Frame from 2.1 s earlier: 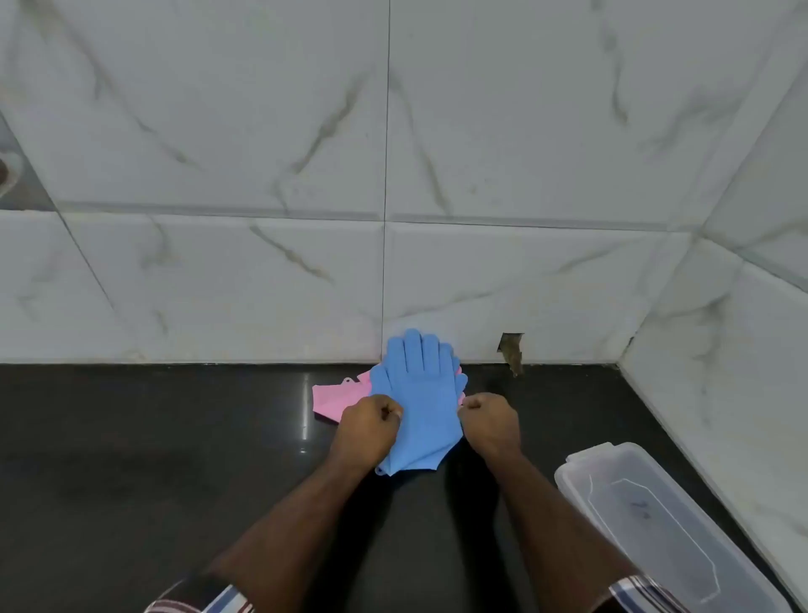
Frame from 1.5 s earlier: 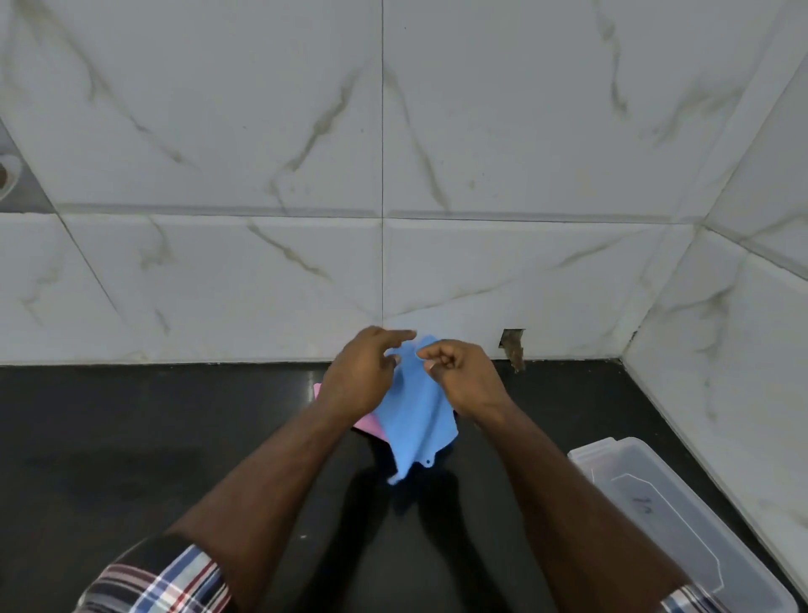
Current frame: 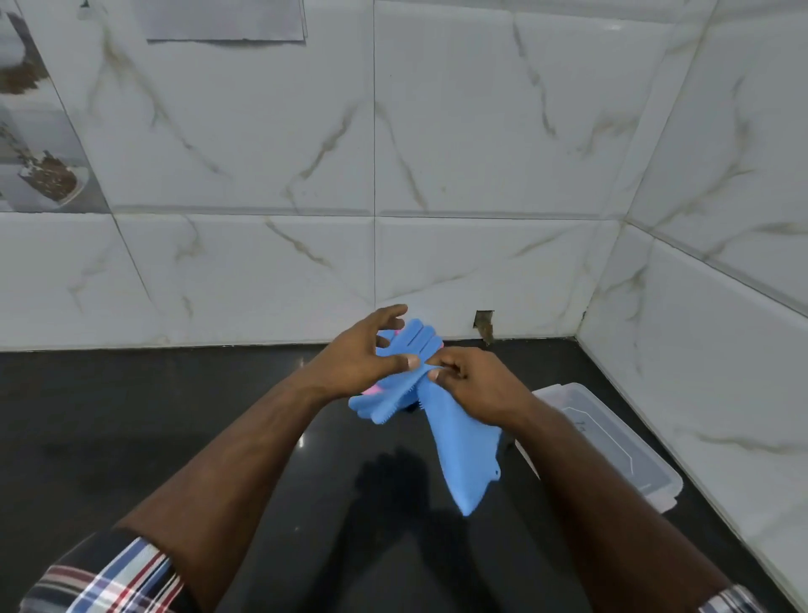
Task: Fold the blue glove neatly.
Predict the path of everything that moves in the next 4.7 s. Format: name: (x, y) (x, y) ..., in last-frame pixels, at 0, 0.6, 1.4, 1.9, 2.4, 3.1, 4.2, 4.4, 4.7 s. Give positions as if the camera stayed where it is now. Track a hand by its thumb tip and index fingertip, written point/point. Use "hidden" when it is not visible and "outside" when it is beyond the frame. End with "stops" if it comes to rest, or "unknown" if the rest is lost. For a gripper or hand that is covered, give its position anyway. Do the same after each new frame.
blue silicone glove: (444, 417) (405, 434) (382, 504) (389, 501) (391, 524) (391, 509) stops
blue silicone glove: (412, 341) (412, 341) (412, 341) (412, 341) (412, 341) (412, 341) (340, 394) stops
left hand: (419, 360)/(412, 313) (386, 392)/(398, 406) (332, 559)/(341, 531) (343, 539)/(348, 542) (350, 544)/(329, 561) (367, 401)/(368, 401) (276, 356)/(276, 352) (317, 378)/(322, 374) (308, 390)/(312, 384)
right hand: (431, 369)/(425, 373) (469, 421)/(464, 418) (450, 552)/(449, 543) (471, 531)/(462, 525) (456, 554)/(462, 562) (438, 395)/(435, 393) (406, 375)/(402, 368) (410, 371)/(416, 361) (395, 365)/(401, 356)

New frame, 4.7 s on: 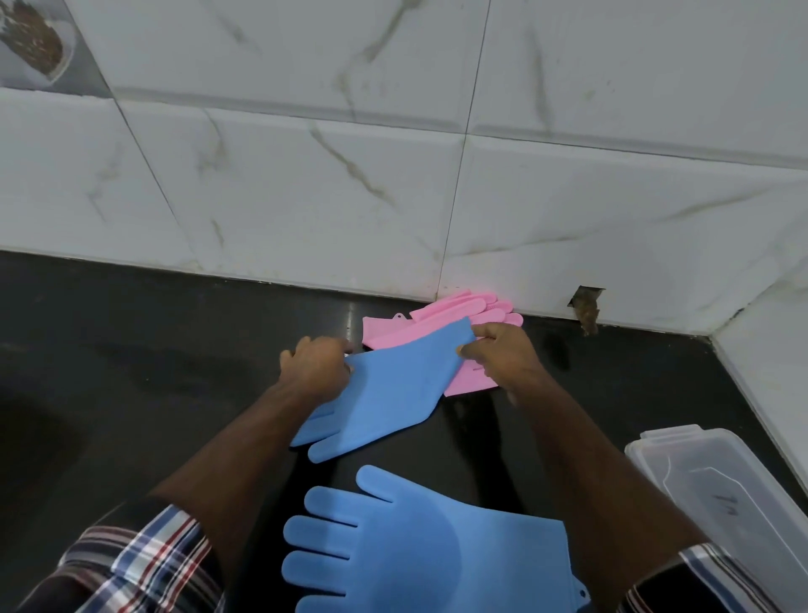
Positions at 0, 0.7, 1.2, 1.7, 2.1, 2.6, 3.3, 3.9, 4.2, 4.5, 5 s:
blue silicone glove: (385, 388) (435, 421) (420, 413) (440, 418) (447, 459) outside (437, 587) (440, 571) (440, 566) (442, 573) (440, 576)
left hand: (347, 361)/(353, 351) (360, 381)/(370, 363) (411, 407)/(410, 351) (369, 409)/(359, 405) (355, 409)/(358, 404) (327, 541)/(334, 547) (364, 489)/(363, 478) (361, 463)/(355, 471) (365, 457)/(362, 465) (369, 505)/(383, 485) outside
right hand: (460, 349)/(468, 335) (524, 422)/(520, 397) (485, 377)/(477, 375) (549, 381)/(537, 375) (579, 451)/(574, 450) outside/(560, 608) (572, 552)/(580, 560) (574, 525)/(575, 528) (567, 543)/(576, 511) (567, 591)/(585, 538) outside

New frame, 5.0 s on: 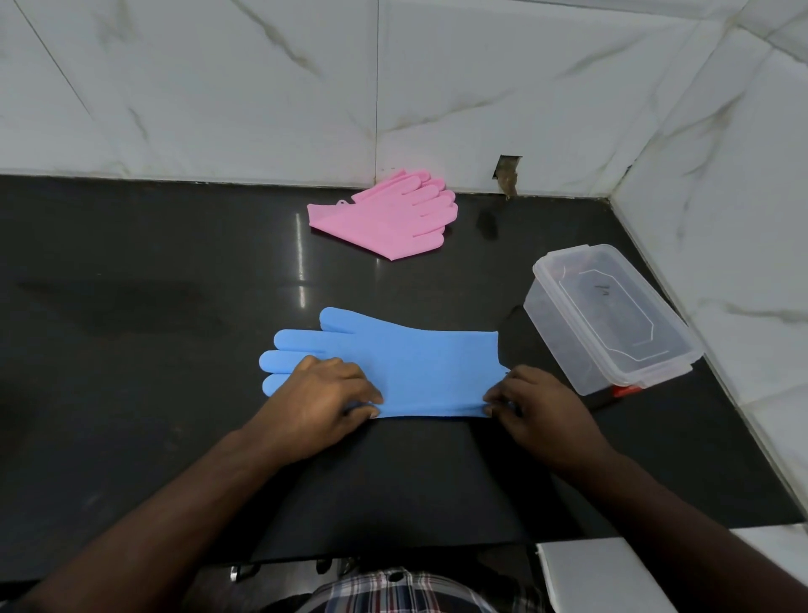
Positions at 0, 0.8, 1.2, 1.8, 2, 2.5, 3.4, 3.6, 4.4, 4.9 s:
blue silicone glove: (410, 412) hidden hidden hidden hidden hidden (422, 408) (409, 407) (397, 383) (363, 347)
blue silicone glove: (395, 368) (410, 372) (410, 372) (417, 374) (418, 375) (416, 375) (418, 369) (414, 363) (358, 386) (308, 383)
left hand: (376, 409)/(380, 402) (393, 380)/(386, 337) (389, 381)/(388, 331) (398, 399)/(390, 330) (398, 400)/(390, 330) (397, 405)/(391, 330) (390, 411)/(394, 328) (390, 413)/(396, 327) (415, 307)/(409, 310) (334, 325)/(348, 308)
right hand: (488, 408)/(484, 399) (433, 380)/(449, 344) (433, 385)/(453, 344) (486, 343)/(501, 340) (491, 359)/(502, 319) (482, 416)/(482, 347) (495, 395)/(488, 301) (464, 383)/(456, 282) (393, 365)/(391, 262) (409, 334)/(413, 296)

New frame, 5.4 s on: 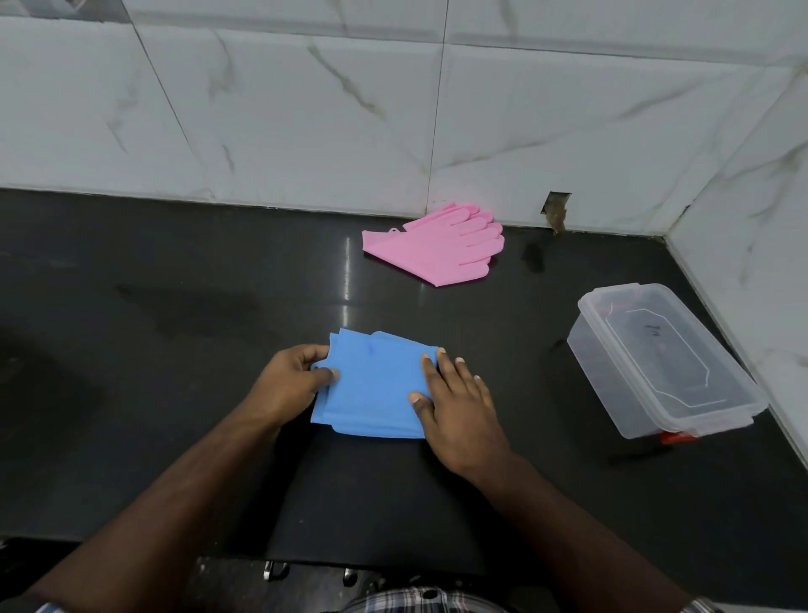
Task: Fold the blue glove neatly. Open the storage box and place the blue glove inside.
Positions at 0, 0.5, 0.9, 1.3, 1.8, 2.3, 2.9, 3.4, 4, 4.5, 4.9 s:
blue silicone glove: (377, 383) (371, 381) (371, 380) (379, 381) (379, 381) (391, 385) (442, 342) (462, 346) (567, 364) stops
blue silicone glove: (347, 386) (345, 383) (360, 383) (376, 383) (376, 383) (387, 390) (438, 347) (460, 351) (549, 369) stops
clear plastic storage box with red latches: (649, 373) (649, 373) (649, 373) (649, 373) (649, 373) (649, 373) (649, 373) (649, 373) (650, 375) (581, 391) (572, 383)
clear plastic box lid: (670, 355) (670, 355) (670, 355) (670, 355) (670, 355) (670, 355) (670, 355) (670, 355) (665, 356) (588, 374) (576, 367)
left hand: (333, 376)/(346, 359) (324, 372)/(343, 355) (325, 368)/(335, 323) (374, 392)/(372, 345) (371, 393)/(366, 346) (371, 391)/(365, 340) (420, 359)/(407, 317) (428, 350)/(407, 311) (597, 364)/(568, 333) (547, 346)/(524, 326) (536, 339)/(533, 327)
right hand: (417, 391)/(427, 353) (405, 391)/(413, 351) (400, 391)/(405, 353) (389, 389)/(388, 351) (387, 391)/(388, 352) (410, 371)/(439, 352) (474, 331)/(480, 299) (469, 355)/(468, 319) (685, 338)/(692, 317) (625, 338)/(621, 339) (620, 322)/(604, 328)

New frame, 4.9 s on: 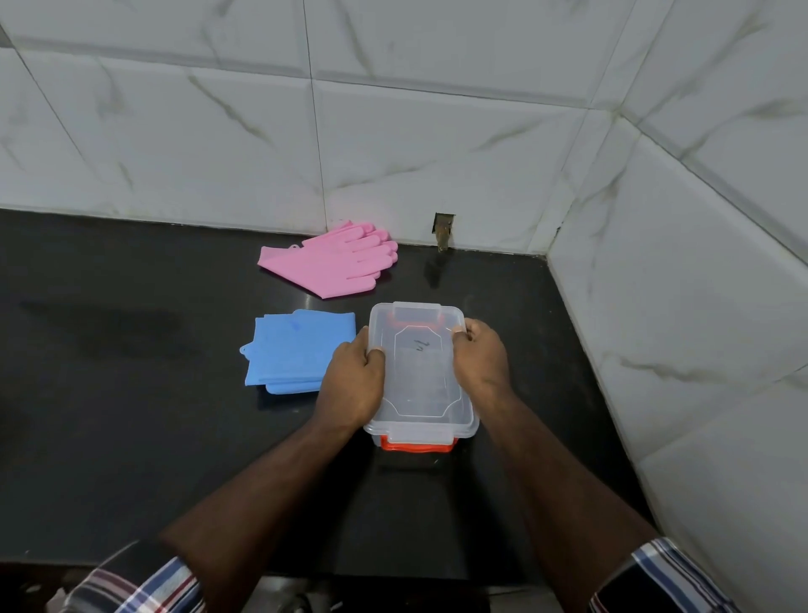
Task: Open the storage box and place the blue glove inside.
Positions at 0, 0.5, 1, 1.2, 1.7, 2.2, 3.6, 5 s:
blue silicone glove: (299, 350) (299, 350) (299, 350) (299, 350) (299, 350) (299, 350) (222, 330) (195, 334)
blue silicone glove: (292, 356) (292, 356) (292, 356) (292, 356) (292, 356) (292, 356) (217, 331) (195, 371)
clear plastic box lid: (420, 369) (418, 364) (432, 329) (475, 262) (512, 329) (508, 362) (508, 353) (508, 353)
left hand: (377, 342)/(384, 333) (376, 340)/(383, 331) (393, 297)/(399, 283) (420, 270)/(419, 249) (420, 328)/(437, 301) (389, 311)/(398, 282) (275, 383)/(290, 346) (264, 308)/(279, 314)
right hand: (461, 327)/(451, 333) (456, 315)/(446, 318) (484, 285)/(481, 272) (580, 230)/(540, 247) (554, 374)/(559, 360) (551, 367)/(569, 355) (317, 338)/(347, 326) (284, 326)/(321, 273)

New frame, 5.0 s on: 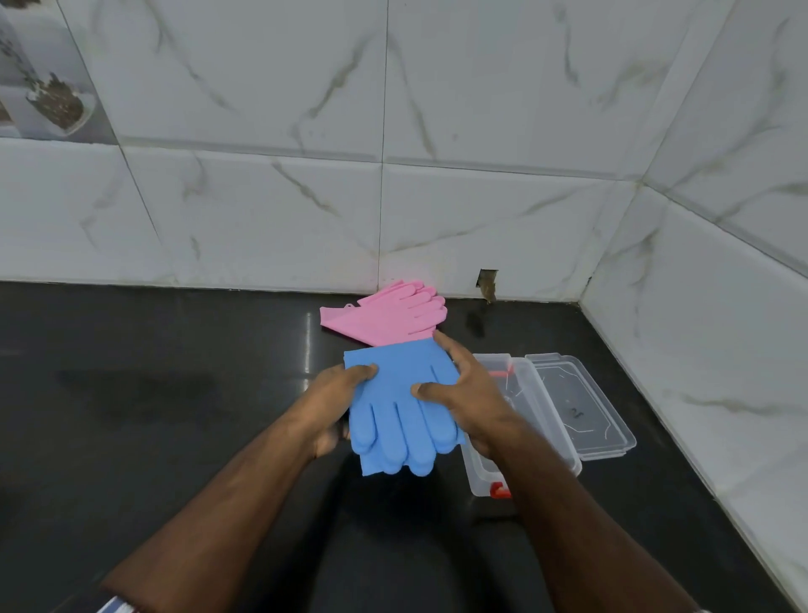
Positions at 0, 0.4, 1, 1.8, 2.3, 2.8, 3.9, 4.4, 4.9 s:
blue silicone glove: (399, 402) (461, 392) (528, 409) (505, 420) (524, 429) (520, 434) (526, 433) (510, 439) (518, 436)
blue silicone glove: (401, 436) (463, 424) (530, 437) (504, 443) (523, 447) (520, 450) (524, 450) (507, 452) (517, 452)
left hand: (378, 369)/(386, 374) (416, 384)/(410, 342) (480, 406)/(474, 372) (476, 418)/(471, 406) (492, 412)/(492, 395) (475, 450)/(478, 414) (495, 454)/(481, 429) (478, 457)/(485, 419) (482, 454)/(476, 425)
right hand: (406, 386)/(425, 334) (472, 378)/(480, 337) (530, 401)/(536, 359) (495, 421)/(504, 386) (525, 415)/(511, 387) (529, 449)/(511, 412) (522, 457)/(501, 412) (501, 472)/(489, 408) (524, 452)/(506, 410)

